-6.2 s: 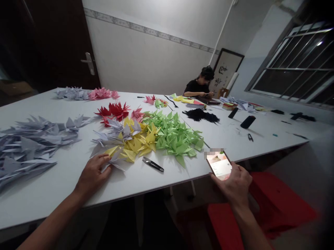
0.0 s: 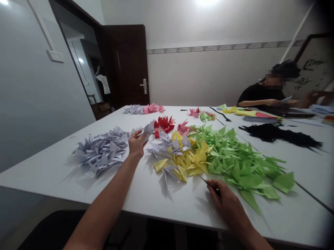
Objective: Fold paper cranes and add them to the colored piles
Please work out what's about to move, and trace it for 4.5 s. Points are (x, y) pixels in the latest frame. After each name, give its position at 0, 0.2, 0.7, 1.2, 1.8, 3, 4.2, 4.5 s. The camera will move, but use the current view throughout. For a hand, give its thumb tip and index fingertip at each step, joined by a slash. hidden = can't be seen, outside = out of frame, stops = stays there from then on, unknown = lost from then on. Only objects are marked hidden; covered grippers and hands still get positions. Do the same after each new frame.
black thread snips: (211, 185) (199, 162) (179, 150) (182, 154) (181, 152) hidden (183, 150) (182, 150)
lavender paper crane: (148, 130) (166, 134) (171, 140) (175, 143) (175, 142) (180, 146) (171, 143) (171, 144)
left hand: (146, 132)/(143, 131) (164, 135)/(159, 134) (170, 145)/(166, 140) (173, 144)/(170, 143) (175, 146)/(171, 145) (176, 150)/(174, 150) (170, 147)/(170, 144) (170, 147)/(170, 143)
right hand: (210, 185)/(209, 184) (199, 165)/(196, 158) (176, 151)/(174, 145) (177, 152)/(177, 148) (181, 152)/(180, 147) (181, 148)/(180, 154) (181, 151)/(178, 151) (181, 151)/(178, 150)

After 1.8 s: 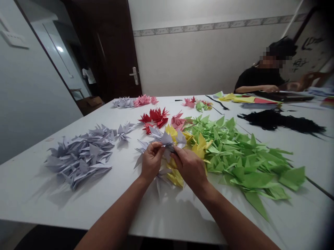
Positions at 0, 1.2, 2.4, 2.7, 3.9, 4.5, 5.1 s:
black thread snips: (174, 153) hidden (175, 152) (175, 152) (193, 139) (200, 143) (186, 146)
lavender paper crane: (166, 141) (173, 146) (161, 143) (161, 143) (148, 141) hidden hidden
left hand: (166, 147)/(162, 146) (167, 152)/(166, 152) (160, 148)/(161, 144) (160, 148)/(160, 143) (142, 139)/(141, 137) (159, 148)/(163, 146) (157, 140)/(157, 138)
right hand: (173, 153)/(173, 146) (173, 151)/(173, 157) (173, 154)/(170, 152) (174, 154)/(170, 151) (190, 142)/(191, 137) (192, 141)/(192, 140) (182, 145)/(182, 142)

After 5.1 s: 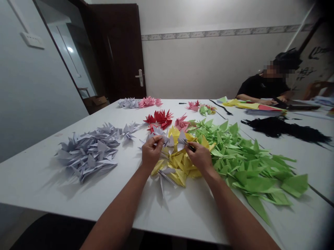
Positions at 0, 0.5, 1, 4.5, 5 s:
black thread snips: (190, 147) (188, 143) (188, 142) (203, 197) (203, 197)
lavender paper crane: (182, 140) (180, 139) (166, 146) stops
left hand: (163, 140)/(162, 138) (148, 139)/(151, 134) (142, 142)/(148, 134) (141, 141)/(145, 136) (140, 141)/(143, 136)
right hand: (186, 146)/(185, 143) (184, 142)/(183, 142) (178, 140)/(179, 137) unknown

